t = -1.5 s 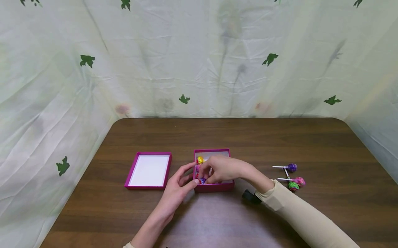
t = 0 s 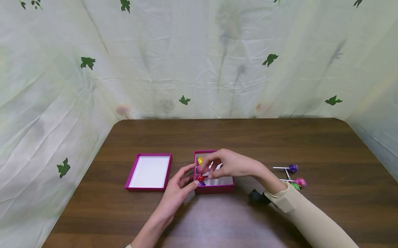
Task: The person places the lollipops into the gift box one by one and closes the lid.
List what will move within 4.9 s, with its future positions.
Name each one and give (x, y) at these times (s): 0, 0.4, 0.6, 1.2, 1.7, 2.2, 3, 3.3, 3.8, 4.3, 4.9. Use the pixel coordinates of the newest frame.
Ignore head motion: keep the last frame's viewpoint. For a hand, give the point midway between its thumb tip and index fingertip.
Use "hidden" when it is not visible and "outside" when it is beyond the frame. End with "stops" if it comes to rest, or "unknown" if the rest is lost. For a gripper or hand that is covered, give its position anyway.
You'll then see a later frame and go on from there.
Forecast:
purple lollipop: (293, 168) (293, 168) (293, 168) (293, 168) (293, 168) (289, 165) (275, 164) (273, 164) (266, 165) (256, 163) (243, 162)
right hand: (200, 176) (215, 161) (228, 158) (262, 156) (286, 162) (280, 164) (267, 165) (264, 165) (258, 167) (249, 165) (236, 164)

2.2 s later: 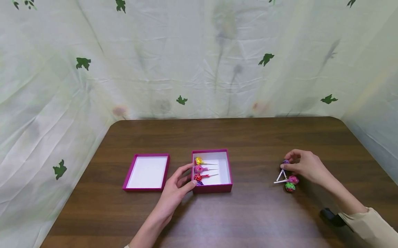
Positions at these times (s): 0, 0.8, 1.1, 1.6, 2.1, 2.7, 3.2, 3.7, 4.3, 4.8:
purple lollipop: (285, 164) (272, 162) (269, 163) (263, 164) (253, 162) (240, 161) (227, 161) (211, 159) (205, 160) (205, 162)
right hand: (277, 163) (264, 164) (261, 164) (255, 166) (246, 165) (233, 163) (221, 162) (205, 161) (199, 161) (199, 163)

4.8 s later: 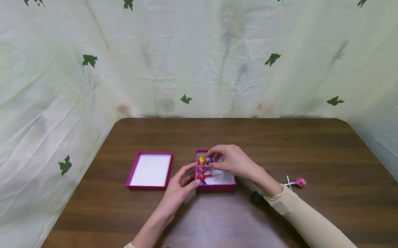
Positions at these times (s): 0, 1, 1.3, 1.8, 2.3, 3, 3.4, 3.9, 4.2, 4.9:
green lollipop: (294, 196) (294, 196) (294, 196) (294, 196) (294, 196) (294, 196) (294, 196) (292, 197) (287, 196) (270, 185)
right hand: (203, 163) (202, 164) (203, 163) (205, 162) (217, 160) (260, 166) (280, 182) (286, 197) (280, 197) (262, 186)

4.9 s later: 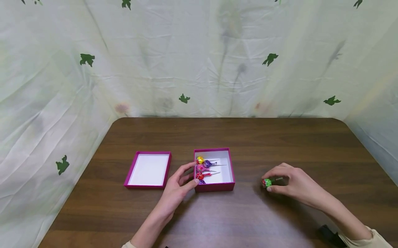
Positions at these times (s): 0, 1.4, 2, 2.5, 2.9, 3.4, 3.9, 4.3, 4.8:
green lollipop: (267, 183) (248, 166) (238, 162) (217, 160) (208, 162) (207, 165) (206, 168) stops
right hand: (259, 185) (241, 169) (231, 164) (211, 161) (202, 164) (201, 166) (200, 170) stops

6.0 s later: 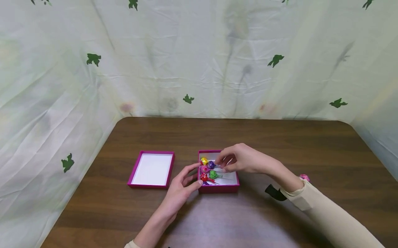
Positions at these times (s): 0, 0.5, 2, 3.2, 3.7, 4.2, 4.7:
pink lollipop: (304, 178) hidden (303, 178) (297, 183) (293, 183) (289, 184) (280, 176)
right hand: (214, 168) (238, 166) (293, 177) (289, 184) (286, 185) (280, 185) (271, 178)

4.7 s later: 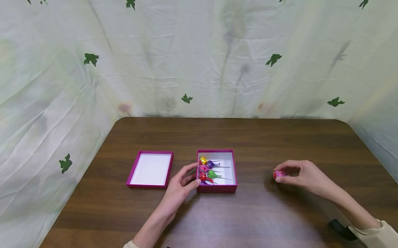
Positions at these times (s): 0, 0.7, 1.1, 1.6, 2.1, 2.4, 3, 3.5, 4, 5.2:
pink lollipop: (279, 175) (263, 171) (254, 170) (242, 166) (232, 161) (222, 160) (212, 172) (210, 179) (210, 180) (212, 182)
right hand: (270, 177) (256, 173) (247, 172) (236, 169) (226, 163) (217, 162) (207, 174) (206, 179) (206, 180) (209, 174)

